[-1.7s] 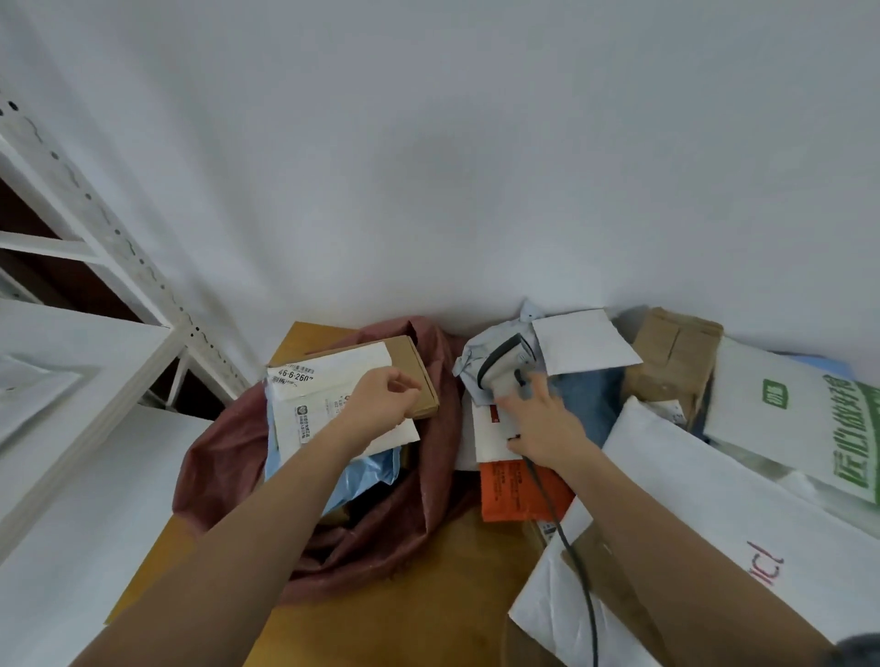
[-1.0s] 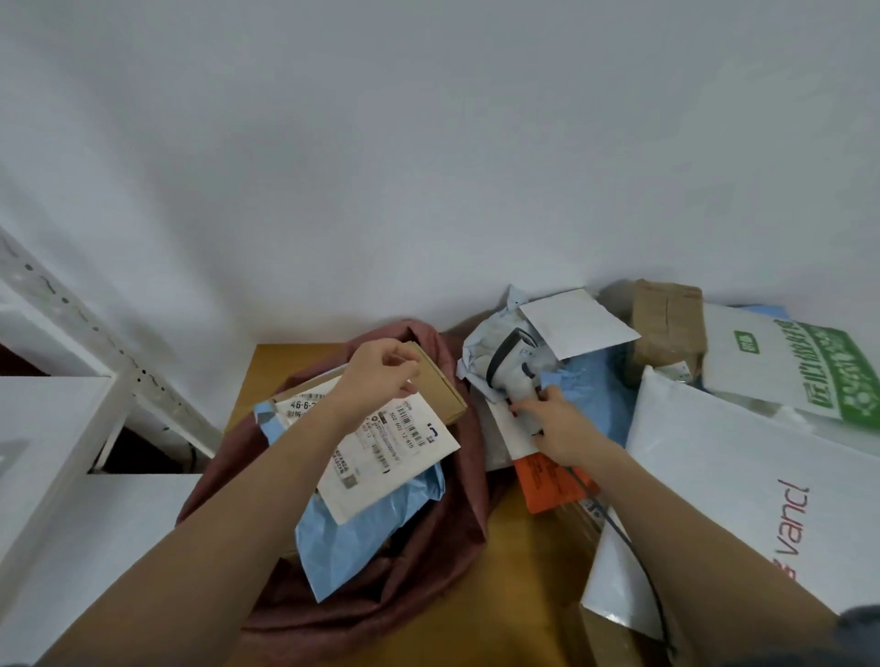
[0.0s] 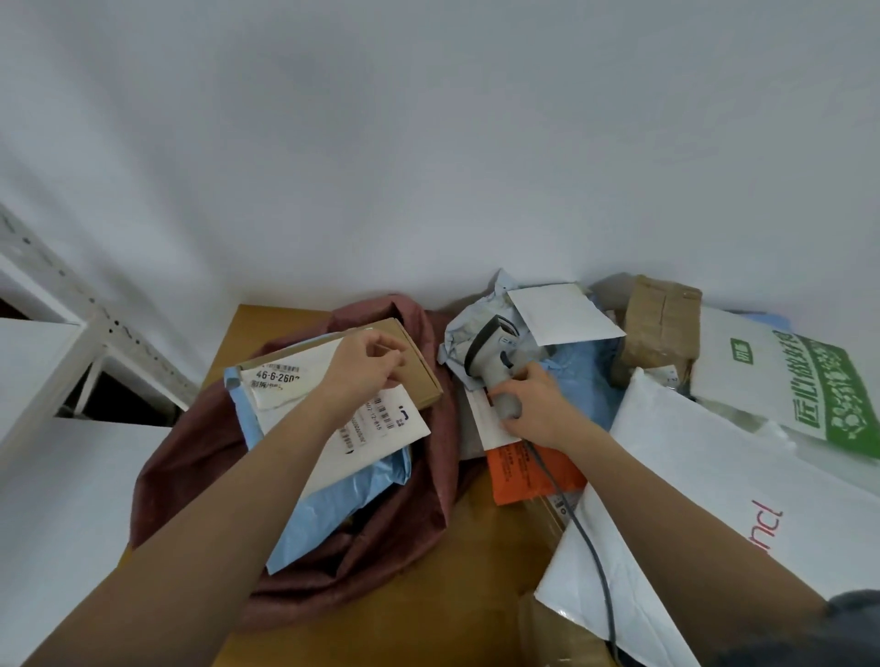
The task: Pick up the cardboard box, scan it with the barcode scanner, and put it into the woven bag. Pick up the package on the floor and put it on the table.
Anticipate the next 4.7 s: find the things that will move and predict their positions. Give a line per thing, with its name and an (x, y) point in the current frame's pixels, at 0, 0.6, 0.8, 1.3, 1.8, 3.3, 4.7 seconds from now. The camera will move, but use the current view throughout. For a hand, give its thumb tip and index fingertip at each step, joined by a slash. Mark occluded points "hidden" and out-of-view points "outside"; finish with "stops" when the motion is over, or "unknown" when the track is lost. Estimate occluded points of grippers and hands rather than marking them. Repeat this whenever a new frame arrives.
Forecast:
dark red woven bag: (303, 465) (303, 465) (318, 468) (331, 466) (320, 432) (286, 371) (304, 425)
left hand: (394, 351)/(404, 350) (232, 350)/(229, 329) (235, 378)/(235, 371) (225, 405)/(231, 406) (136, 321)/(150, 326) (68, 264)/(81, 254) (264, 307)/(245, 262)
right hand: (503, 415)/(490, 387) (442, 406)/(443, 405) (434, 418)/(438, 416) (430, 421)/(427, 406) (478, 339)/(474, 312) (422, 211)/(384, 160) (420, 414)/(410, 378)

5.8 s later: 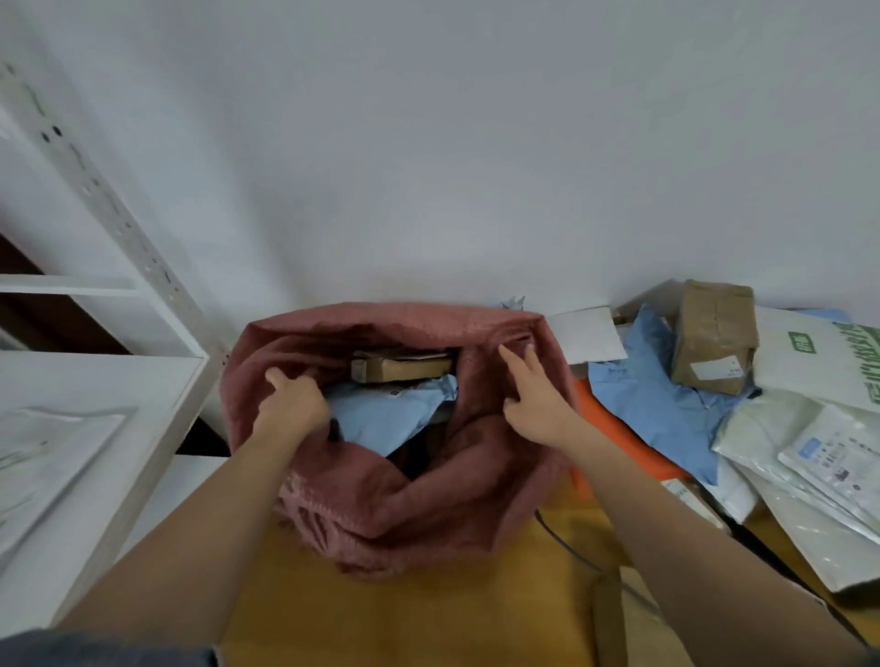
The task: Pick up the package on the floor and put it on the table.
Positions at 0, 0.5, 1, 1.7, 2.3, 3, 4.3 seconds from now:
dark red woven bag: (396, 433) (362, 403) stops
left hand: (312, 406)/(309, 384) (454, 481)/(461, 455) outside outside outside outside outside
right hand: (509, 400)/(500, 341) (673, 530)/(643, 477) outside outside outside outside outside

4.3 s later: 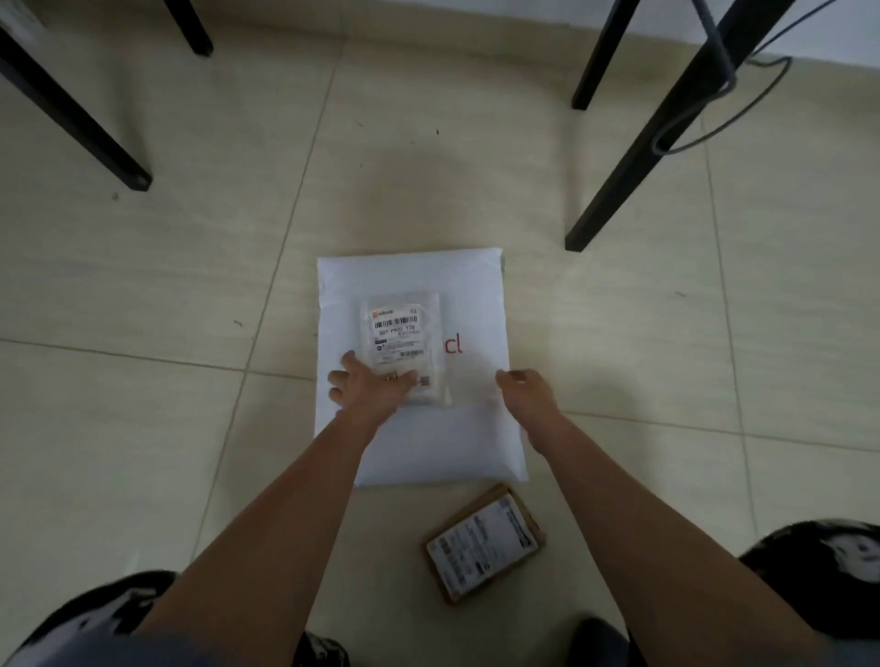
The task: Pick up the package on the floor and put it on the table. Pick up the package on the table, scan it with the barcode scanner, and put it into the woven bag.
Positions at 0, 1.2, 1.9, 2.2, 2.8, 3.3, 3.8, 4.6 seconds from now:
large white Vancl mailer: (417, 367) (418, 368) (373, 372) hidden hidden hidden hidden hidden
small white plastic pouch: (404, 348) (388, 351) (305, 371) hidden hidden hidden hidden hidden
small flat labeled cardboard box: (483, 543) (435, 350) (389, 332) hidden hidden hidden hidden hidden
left hand: (414, 375)/(356, 359) (412, 354)/(318, 339) (338, 335)/(246, 376) unknown
right hand: (496, 368)/(499, 374) (440, 355)/(507, 339) (399, 346)/(457, 317) unknown

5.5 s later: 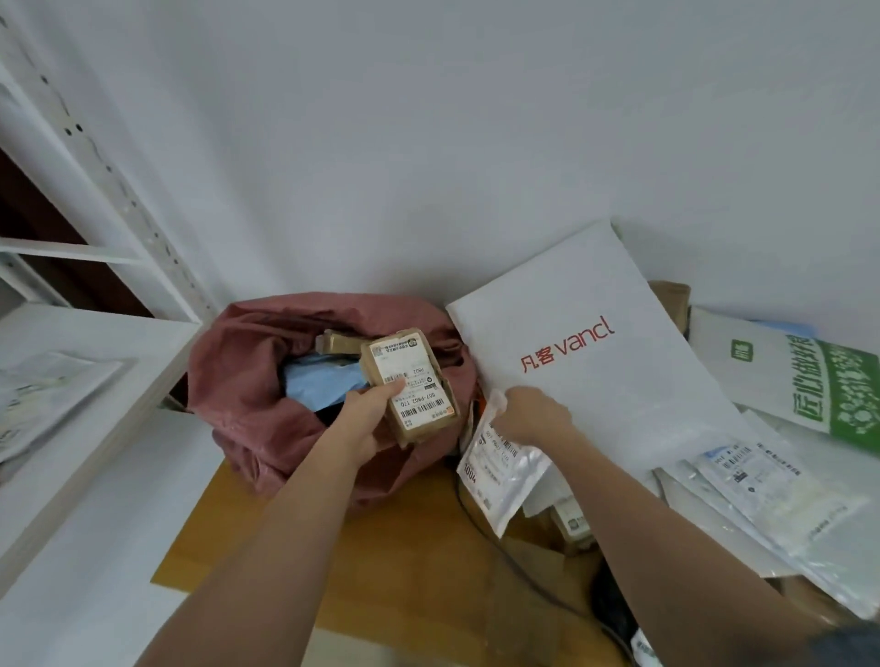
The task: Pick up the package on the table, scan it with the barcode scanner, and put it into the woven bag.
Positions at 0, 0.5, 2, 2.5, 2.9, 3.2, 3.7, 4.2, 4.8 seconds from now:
gray corded barcode scanner: hidden hidden (447, 431) (442, 412) (436, 413) (455, 413) (535, 424) (579, 333) (535, 281)
small white plastic pouch: (500, 465) (446, 499) (401, 540) stops
small flat labeled cardboard box: (410, 385) (394, 363) (342, 325) (343, 320) (350, 319) (366, 320) (378, 316) (439, 371) (331, 326)
left hand: (407, 384)/(401, 388) (385, 357)/(392, 363) (328, 327)/(331, 331) (330, 322)/(333, 326) (339, 321)/(338, 329) (355, 323)/(351, 332) (371, 321)/(364, 332) (433, 357)/(445, 375) (339, 346)/(319, 338)
right hand: (501, 419)/(504, 404) (458, 451)/(467, 457) (443, 477)/(446, 457) (435, 429)/(439, 445) (438, 407)/(444, 427) (471, 401)/(485, 410) (560, 404)/(571, 419) (605, 373)/(583, 377) (532, 353)/(522, 332)

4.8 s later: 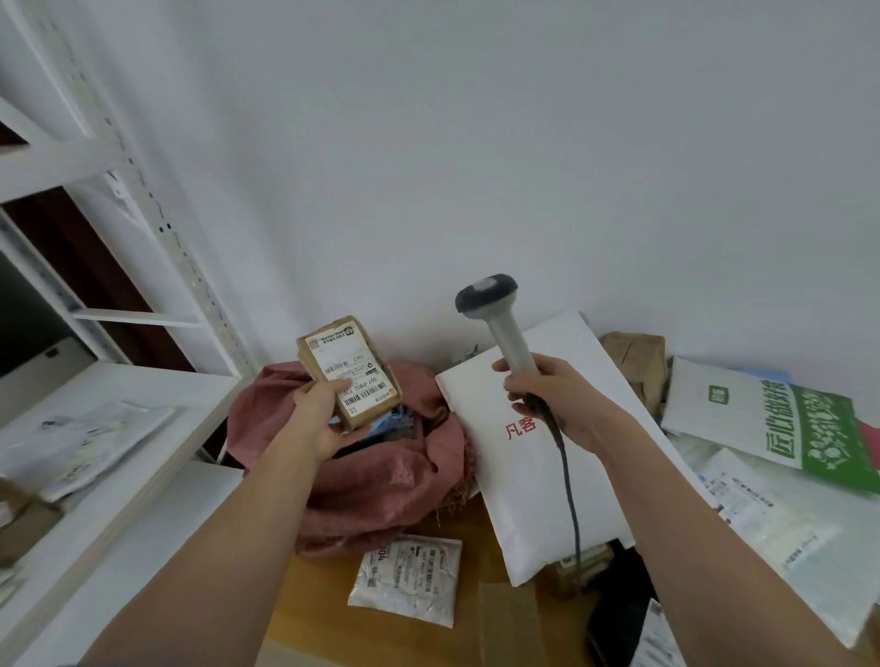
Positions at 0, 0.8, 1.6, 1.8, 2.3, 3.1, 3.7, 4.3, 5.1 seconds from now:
gray corded barcode scanner: (503, 330) (498, 354) (488, 356) (463, 357) (446, 361) (461, 387) (508, 432) (535, 411) (531, 374)
small flat labeled cardboard box: (349, 371) (368, 351) (344, 368) (326, 374) (343, 417) (328, 407) stops
cardboard box with red-cornered label: (513, 624) (513, 624) (513, 624) (513, 624) (513, 624) (513, 624) (513, 624) (443, 658) (467, 513)
left hand: (355, 387)/(340, 382) (379, 379)/(376, 367) (357, 394)/(345, 377) (338, 399)/(327, 383) (323, 405)/(326, 414) (412, 493)/(410, 506) (551, 610)/(465, 560) (474, 608)/(460, 608) (482, 473)/(473, 451)
right hand: (502, 386)/(495, 370) (492, 386)/(483, 376) (481, 395)/(477, 386) (455, 395)/(451, 387) (433, 387)/(448, 389) (444, 410)/(451, 411) (494, 454)/(502, 455) (519, 433)/(523, 434) (517, 398)/(525, 401)

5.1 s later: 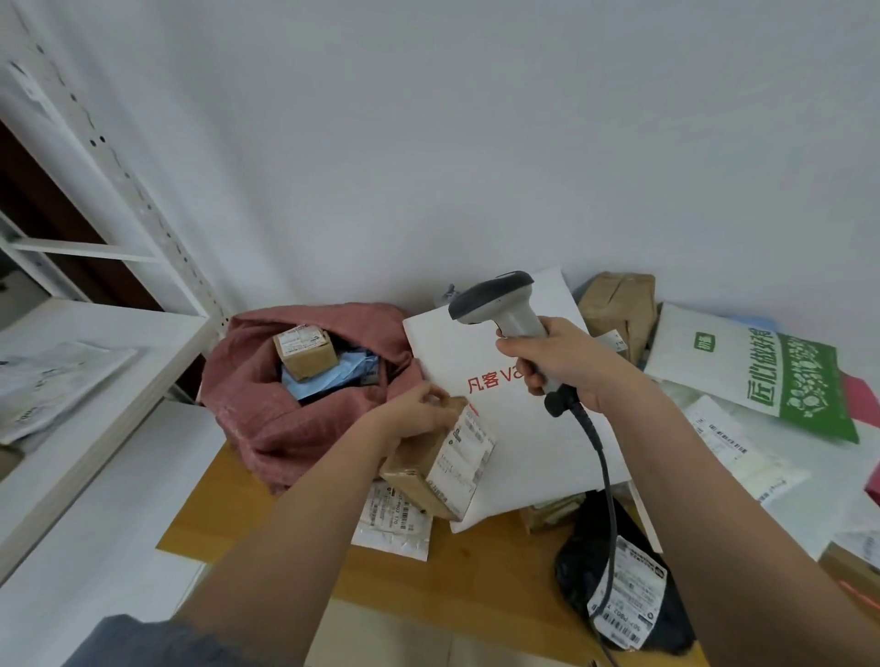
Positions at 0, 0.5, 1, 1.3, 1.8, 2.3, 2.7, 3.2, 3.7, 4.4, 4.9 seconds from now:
gray corded barcode scanner: (513, 318) (504, 304) (460, 295) (456, 288) (458, 283) (416, 296) (421, 320) (399, 335) (402, 387) (417, 391) (388, 315)
small white plastic pouch: (395, 520) (395, 520) (395, 520) (395, 520) (395, 520) (395, 520) (395, 520) (395, 520) (388, 514) (396, 562) (374, 418)
cardboard box with red-cornered label: (440, 459) (408, 344) (370, 332) (358, 339) (347, 349) (277, 349) (340, 405) (337, 417) (337, 417) (337, 417) hidden
left hand: (458, 419)/(450, 397) (392, 341)/(362, 327) (352, 334)/(324, 335) (336, 334)/(319, 336) (321, 341)/(304, 351) (281, 345)/(244, 341) (332, 394)/(307, 405) (267, 401)/(249, 414) (349, 515)/(332, 521) (374, 542)/(369, 538) (325, 413)/(334, 405)
right hand: (496, 342)/(505, 346) (482, 327)/(486, 330) (442, 329)/(456, 329) (437, 328)/(452, 328) (432, 328)/(448, 331) (392, 328)/(411, 334) (399, 347)/(419, 354) (379, 359)/(393, 362) (383, 412)/(397, 415) (398, 416)/(412, 421) (364, 345)/(377, 349)

